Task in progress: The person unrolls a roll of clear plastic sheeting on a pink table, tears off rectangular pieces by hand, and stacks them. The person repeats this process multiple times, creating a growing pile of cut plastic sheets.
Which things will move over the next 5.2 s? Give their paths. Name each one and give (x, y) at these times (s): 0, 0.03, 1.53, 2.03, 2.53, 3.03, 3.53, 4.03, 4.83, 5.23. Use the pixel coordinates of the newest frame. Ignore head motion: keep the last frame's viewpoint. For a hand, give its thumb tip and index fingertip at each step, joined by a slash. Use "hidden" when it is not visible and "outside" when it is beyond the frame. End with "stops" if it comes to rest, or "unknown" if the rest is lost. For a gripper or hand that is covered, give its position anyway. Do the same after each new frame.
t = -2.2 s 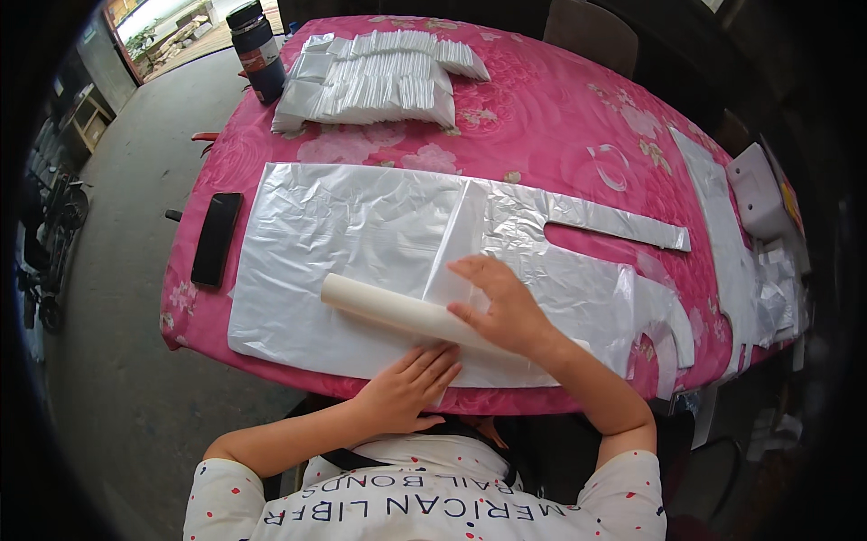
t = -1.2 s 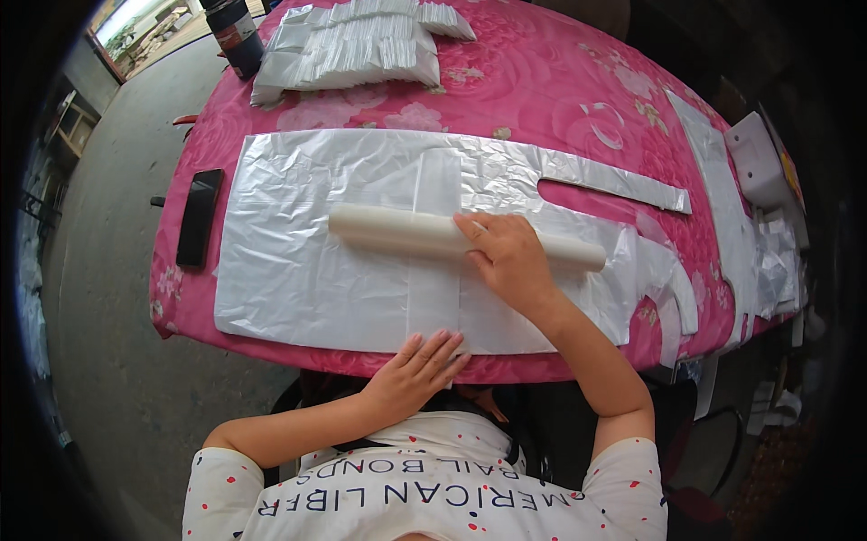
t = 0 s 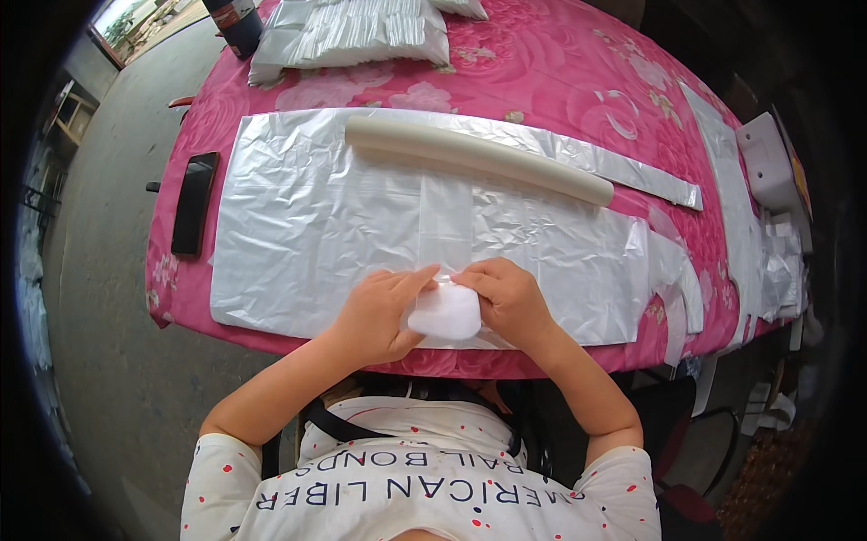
white plastic rolling tube: (481, 156) (481, 156) (481, 156) (481, 156) (481, 156) (481, 156) (481, 156) (481, 156) (483, 220) (512, 273)
thin translucent plastic sheet: (446, 268) (447, 257) (448, 275) (446, 241) (453, 241) (457, 248) (426, 368) (514, 90) (501, 96) (501, 96)
thin translucent plastic sheet: (400, 223) (400, 223) (400, 223) (400, 223) (400, 223) (400, 223) (400, 223) (400, 223) (400, 223) (526, 236)
left hand: (434, 328)/(436, 270) (431, 311)/(431, 259) (416, 321)/(444, 287) (426, 255)/(410, 209) (456, 259)/(454, 203) (474, 282)/(462, 206) (414, 386)/(439, 339) (384, 346)/(377, 291) (462, 326)/(463, 267) (530, 345)/(537, 293)
right hand: (468, 292)/(459, 277) (467, 286)/(462, 275) (470, 296)/(448, 287) (468, 253)/(470, 262) (469, 248)/(472, 264) (473, 269)/(488, 261) (481, 363)/(482, 333) (529, 122)/(537, 114) (526, 292)/(538, 246) (600, 280)/(608, 246)

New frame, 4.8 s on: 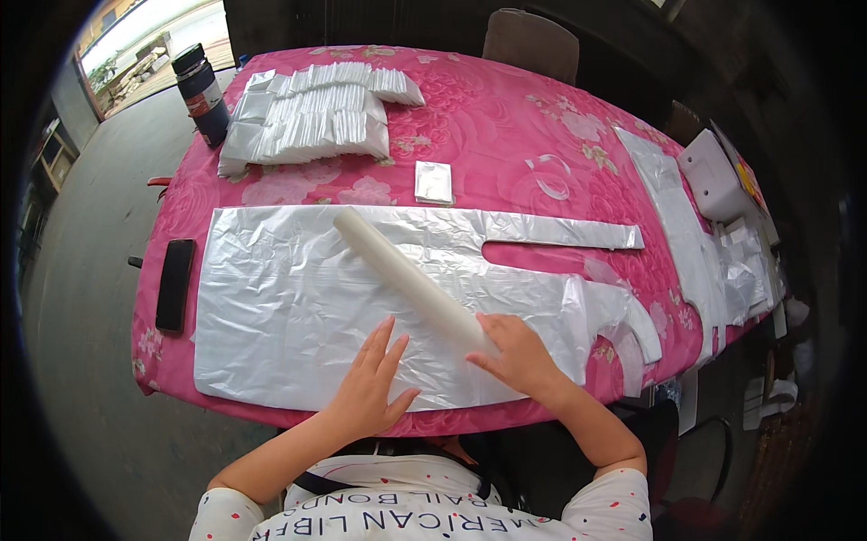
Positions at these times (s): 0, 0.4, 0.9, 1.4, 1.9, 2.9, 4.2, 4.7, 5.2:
white plastic rolling tube: (427, 298) (456, 341) (463, 343) (474, 338) (474, 343) (470, 347) (479, 340) (478, 344) (439, 339)
thin translucent plastic sheet: (386, 300) (461, 305) (472, 310) (474, 330) (381, 329) (370, 309) (343, 297) (331, 308) (339, 319)
left hand: (415, 392)/(409, 341) (480, 401)/(481, 356) (489, 401)/(492, 358) (446, 361)/(448, 354) (276, 321)/(278, 325) (454, 349)/(449, 302) (460, 346)/(459, 302) (418, 250)/(431, 245) (364, 221)/(391, 232)
right hand: (471, 356)/(479, 314) (546, 335)/(550, 303) (637, 313)/(640, 316) (445, 441)/(438, 399) (469, 438)/(489, 430) (466, 340)/(487, 353) (249, 332)/(243, 305) (444, 359)/(441, 322) (406, 383)/(393, 336)

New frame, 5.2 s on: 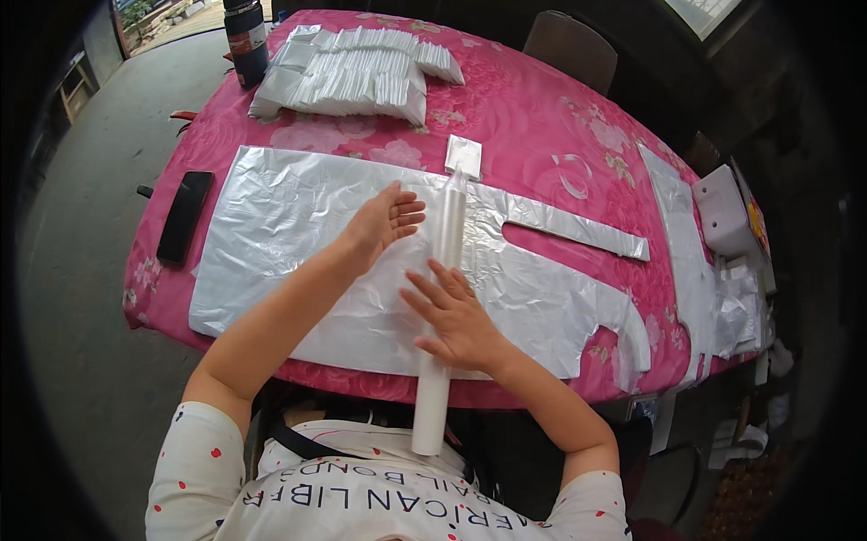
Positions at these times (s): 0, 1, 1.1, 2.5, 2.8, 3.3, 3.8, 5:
white plastic rolling tube: (442, 311) (238, 278) (239, 284) (336, 352) (334, 354) (305, 406) (380, 329) (521, 243)
thin translucent plastic sheet: (352, 270) (234, 258) (232, 259) (363, 313) (358, 320) (472, 277) (411, 281) (410, 281)
left hand: (390, 181)/(413, 198) (240, 392)/(225, 358) (239, 396)/(236, 364) (301, 405)/(323, 414) (299, 410)/(321, 418) (263, 446)/(275, 436) (349, 342)/(360, 305) (391, 415)/(413, 360)
right hand: (409, 346)/(402, 298) (210, 261)/(217, 206) (218, 257)/(240, 199) (454, 217)/(451, 213) (414, 250)/(413, 256) (546, 214)/(544, 218) (468, 202)/(468, 206) (528, 284)/(533, 252)

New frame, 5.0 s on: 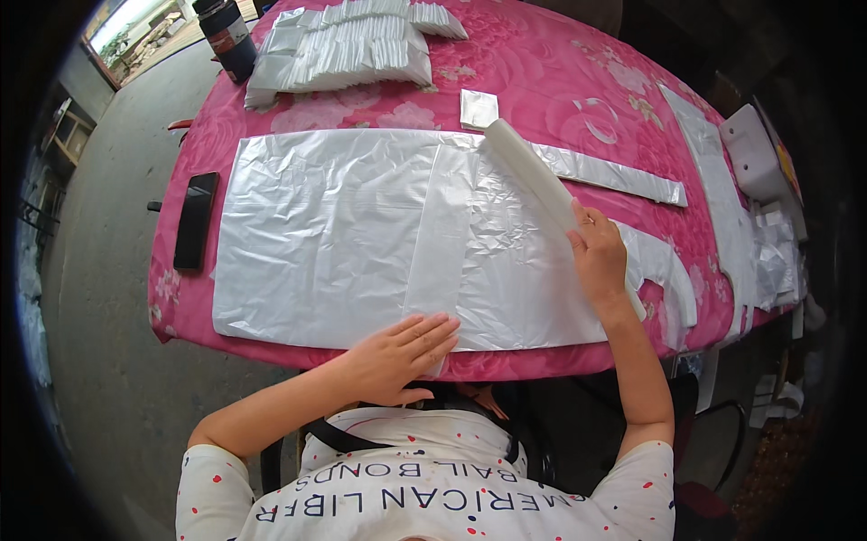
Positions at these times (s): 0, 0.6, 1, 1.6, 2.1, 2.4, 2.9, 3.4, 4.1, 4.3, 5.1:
white plastic rolling tube: (553, 196) (443, 252) (438, 167) stops
thin translucent plastic sheet: (439, 250) (428, 279) (430, 263) (433, 287) (444, 278) (433, 253) (437, 252) (440, 253) (437, 266) (436, 266) (447, 266)
left hand: (433, 395)/(451, 334) (431, 381)/(459, 356) (429, 382)/(458, 357) (415, 367)/(432, 336) (418, 321)/(419, 281) (431, 323)/(420, 261) (435, 320)/(428, 265) (416, 301)/(431, 271) (416, 282)/(398, 237) (415, 275)/(390, 231) (468, 307)/(438, 233)
right hand: (566, 239)/(567, 204) (462, 263)/(440, 238) (449, 176)/(435, 149) (458, 333)/(433, 307) (456, 292)/(452, 286) (448, 271)/(457, 285) (451, 286)/(453, 244) (461, 274)/(443, 255) (453, 269)/(460, 282) (448, 265)/(462, 284) (453, 279)/(465, 285)

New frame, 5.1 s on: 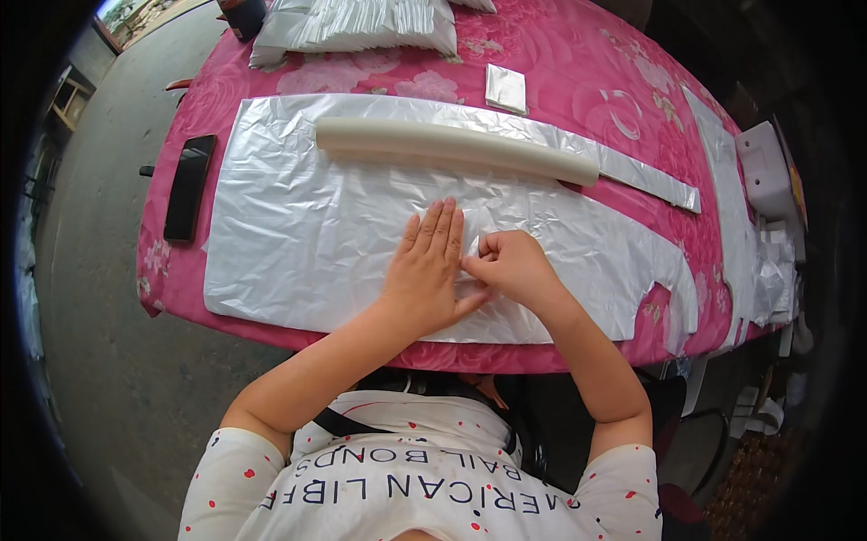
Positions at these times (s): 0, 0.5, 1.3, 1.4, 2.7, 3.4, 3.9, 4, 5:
white plastic rolling tube: (458, 146) (458, 146) (458, 146) (458, 146) (473, 244) (535, 269) stops
thin translucent plastic sheet: (458, 246) (457, 240) (369, 373) (371, 364) (522, 93) stops
thin translucent plastic sheet: (389, 216) (389, 216) (389, 216) (389, 216) (389, 216) (546, 246) (611, 276) (588, 267) (550, 266)
left hand: (480, 293)/(457, 212) (449, 316)/(440, 248) (365, 384)/(364, 367) (368, 382)/(368, 363) (478, 333)/(488, 276) (545, 368)/(540, 323) (555, 347)/(567, 306) (532, 313)/(533, 285) (487, 287)/(489, 289)
right hand: (468, 263)/(479, 270) (478, 263)/(488, 242) (387, 362)/(386, 351) (397, 352)/(403, 344) (507, 343)/(512, 294) (672, 276)/(678, 268) (608, 297)/(619, 299) (542, 342)/(549, 321) (698, 293)/(700, 289)

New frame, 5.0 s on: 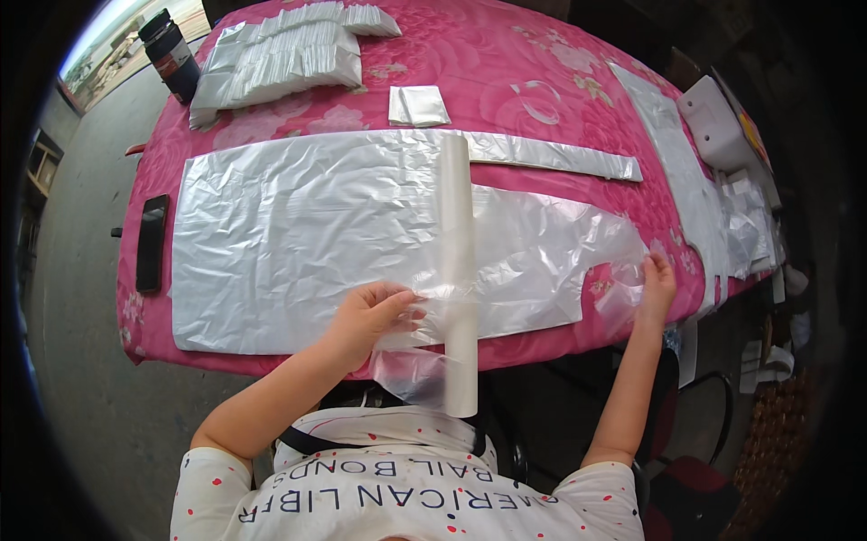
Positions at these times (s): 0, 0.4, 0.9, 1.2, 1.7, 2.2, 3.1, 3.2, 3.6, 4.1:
thin translucent plastic sheet: (467, 264) (430, 262) (328, 251) (314, 241) (327, 240) (326, 238) (308, 237) (310, 235) (283, 236) (308, 234)
left hand: (409, 294)/(415, 296) (379, 289)/(384, 294) (207, 265)/(207, 247) (382, 285)/(409, 253) (433, 281)/(429, 236) (434, 280)/(430, 235) (441, 283)/(434, 236) (444, 282)/(439, 236) (409, 214)/(410, 185) (388, 151)/(407, 166)
right hand: (651, 258)/(653, 254) (461, 391)/(481, 369) (461, 391)/(472, 377) (460, 396)/(471, 383) (456, 397)/(469, 376) (469, 150)/(456, 157) (226, 254)/(222, 233) (214, 285)/(211, 256) (367, 269)/(357, 222) (450, 291)/(438, 247)

